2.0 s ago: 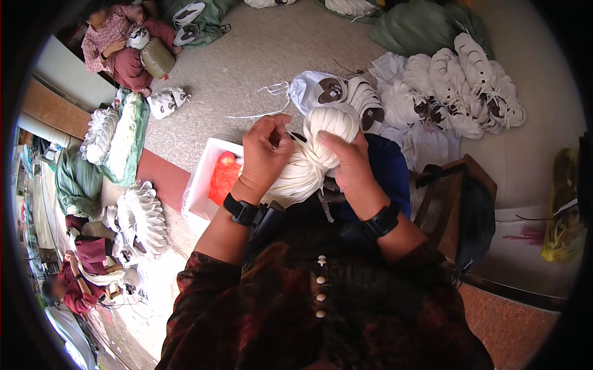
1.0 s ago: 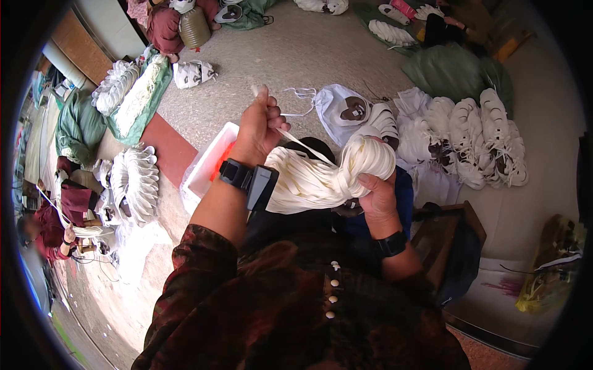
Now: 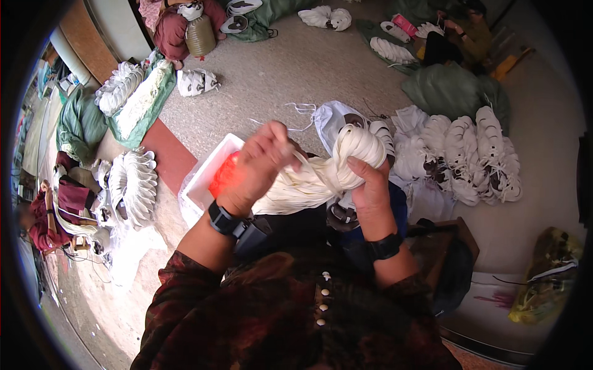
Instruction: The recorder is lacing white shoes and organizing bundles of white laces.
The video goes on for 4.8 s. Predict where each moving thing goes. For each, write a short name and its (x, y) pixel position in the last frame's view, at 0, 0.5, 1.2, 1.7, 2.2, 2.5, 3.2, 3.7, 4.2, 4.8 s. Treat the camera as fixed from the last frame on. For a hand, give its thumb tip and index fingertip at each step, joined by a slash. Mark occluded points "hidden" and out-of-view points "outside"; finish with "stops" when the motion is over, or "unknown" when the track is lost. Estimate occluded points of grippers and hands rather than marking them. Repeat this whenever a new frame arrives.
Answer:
bundle of white shoelaces: (324, 174) (343, 163) (323, 174) (306, 173) (295, 183) (288, 183) (284, 178) (293, 182) (292, 178) (286, 179)
left hand: (287, 145)/(286, 148) (333, 177)/(324, 166) (295, 151)/(302, 149) (339, 198)/(313, 143) (293, 167)/(297, 148) (292, 166)/(296, 146) (272, 166)/(287, 133) (289, 176)/(301, 142) (287, 171)/(298, 139) (286, 171)/(295, 137)
right hand: (351, 160)/(359, 134) (354, 158)/(362, 133) (345, 172)/(360, 140) (300, 184)/(327, 145) (310, 198)/(314, 160) (301, 186)/(306, 155) (303, 174)/(295, 154) (306, 174)/(297, 162) (297, 175)/(297, 161) (286, 177)/(288, 162)

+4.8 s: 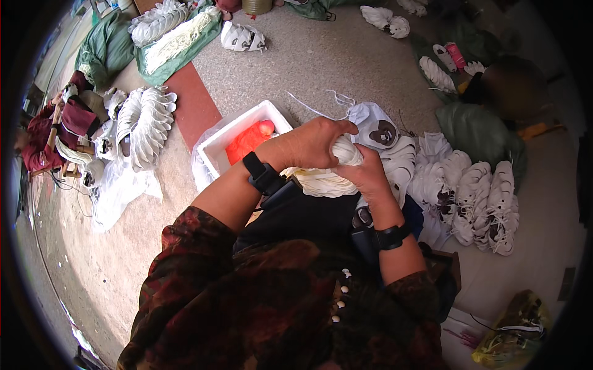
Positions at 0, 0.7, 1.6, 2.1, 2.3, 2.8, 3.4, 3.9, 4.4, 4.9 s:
bundle of white shoelaces: (332, 168) (331, 159) (317, 116) (278, 53) (288, 56) (295, 120) (354, 129) (350, 154) (336, 104) (336, 113)
left hand: (336, 161)/(355, 131) (328, 161)/(351, 127) (310, 128)/(340, 87) (237, 33)/outside (272, 29)/outside (317, 111)/(319, 59) (336, 175)/(365, 122) (284, 214)/(313, 171) (239, 153)/(254, 92) (252, 146)/(253, 100)
right hand: (333, 167)/(336, 151) (333, 162)/(334, 144) (340, 118)/(348, 99) (374, 121)/(385, 103) (383, 144)/(394, 119) (361, 110)/(311, 109) (411, 110)/(362, 93) (428, 106)/(395, 93) (460, 78)/(435, 63) (435, 87)/(426, 75)

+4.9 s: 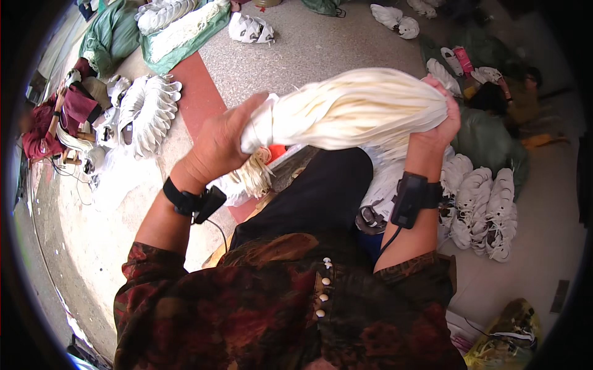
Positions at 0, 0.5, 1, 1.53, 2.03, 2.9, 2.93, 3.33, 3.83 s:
bundle of white shoelaces: (347, 111) (360, 148) (369, 165) (379, 177) (387, 181) (393, 185) (393, 183) (378, 169) (334, 164)
left hand: (260, 139)/(265, 93) (277, 176)/(286, 155) (306, 157)/(307, 155) (317, 177)/(318, 177) (325, 190)/(330, 185) (260, 180)/(270, 184) (228, 159)/(242, 168) (178, 98)/(200, 117) (489, 118)/(434, 175)
right hand: (445, 93)/(438, 80) (431, 119)/(408, 80) (443, 151)/(416, 93) (461, 176)/(441, 118) (456, 183)/(438, 131) (454, 182)/(451, 143) (453, 180)/(450, 144) (438, 151)/(434, 130) (401, 115)/(398, 89)

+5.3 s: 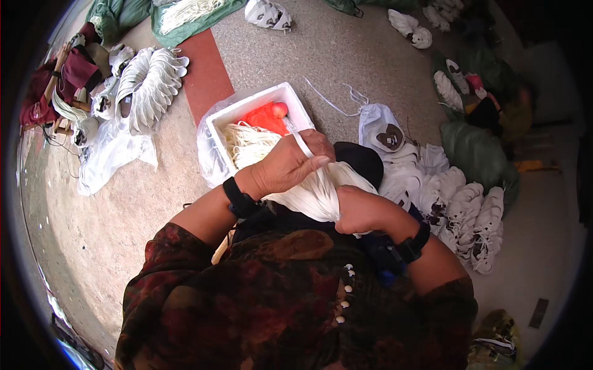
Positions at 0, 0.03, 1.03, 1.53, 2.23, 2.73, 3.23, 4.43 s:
bundle of white shoelaces: (317, 192) (318, 195) (318, 215) (319, 200) (356, 162) (370, 173) (371, 172) (336, 156)
left hand: (333, 161)/(335, 165) (336, 163)/(338, 161) (364, 167)/(353, 189) (343, 168)/(332, 185) (367, 189)/(367, 189) (351, 188)/(362, 176) (360, 194)/(364, 185) (403, 193)/(396, 185)
right hand: (338, 223)/(335, 216) (337, 224)/(333, 217) (341, 232)/(324, 203) (344, 218)/(344, 194) (375, 187)/(358, 167) (391, 195)/(366, 181) (402, 204)/(376, 181) (340, 192)/(346, 169)

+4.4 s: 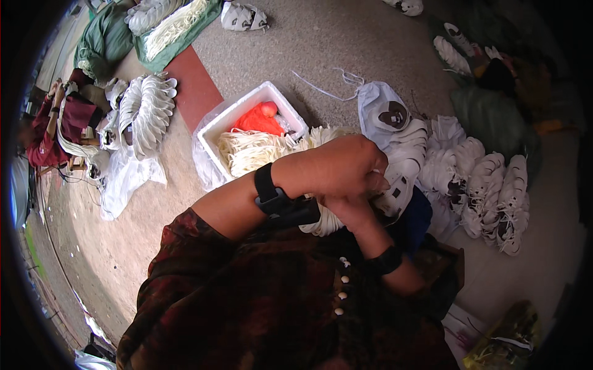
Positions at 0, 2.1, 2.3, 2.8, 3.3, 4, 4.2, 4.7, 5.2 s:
bundle of white shoelaces: (301, 153) (305, 176) (306, 174) (324, 176) (320, 164) (309, 163) (315, 155) (342, 174) (396, 192)
left hand: (382, 184)/(373, 176) (302, 172)/(314, 152) (308, 188)/(317, 156) (306, 179)/(307, 172) (331, 187)/(333, 183) (322, 170)/(323, 164) (339, 161)/(340, 153) (351, 195)/(350, 189) (369, 128)/(363, 67)
right hand: (316, 189)/(321, 163) (346, 173)/(319, 162) (357, 167)/(329, 159) (343, 190)/(333, 166) (328, 201)/(325, 161) (316, 196)/(317, 159) (328, 191)/(333, 160) (346, 219)/(351, 184) (489, 258)/(505, 235)

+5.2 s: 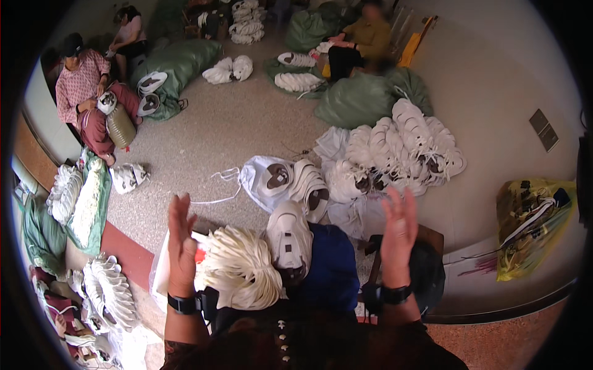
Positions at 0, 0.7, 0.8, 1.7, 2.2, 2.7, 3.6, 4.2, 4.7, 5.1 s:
bundle of white shoelaces: (236, 270) (236, 270) (236, 270) (236, 270) (236, 270) (231, 269) (162, 233) (172, 197) (166, 210) (126, 214)

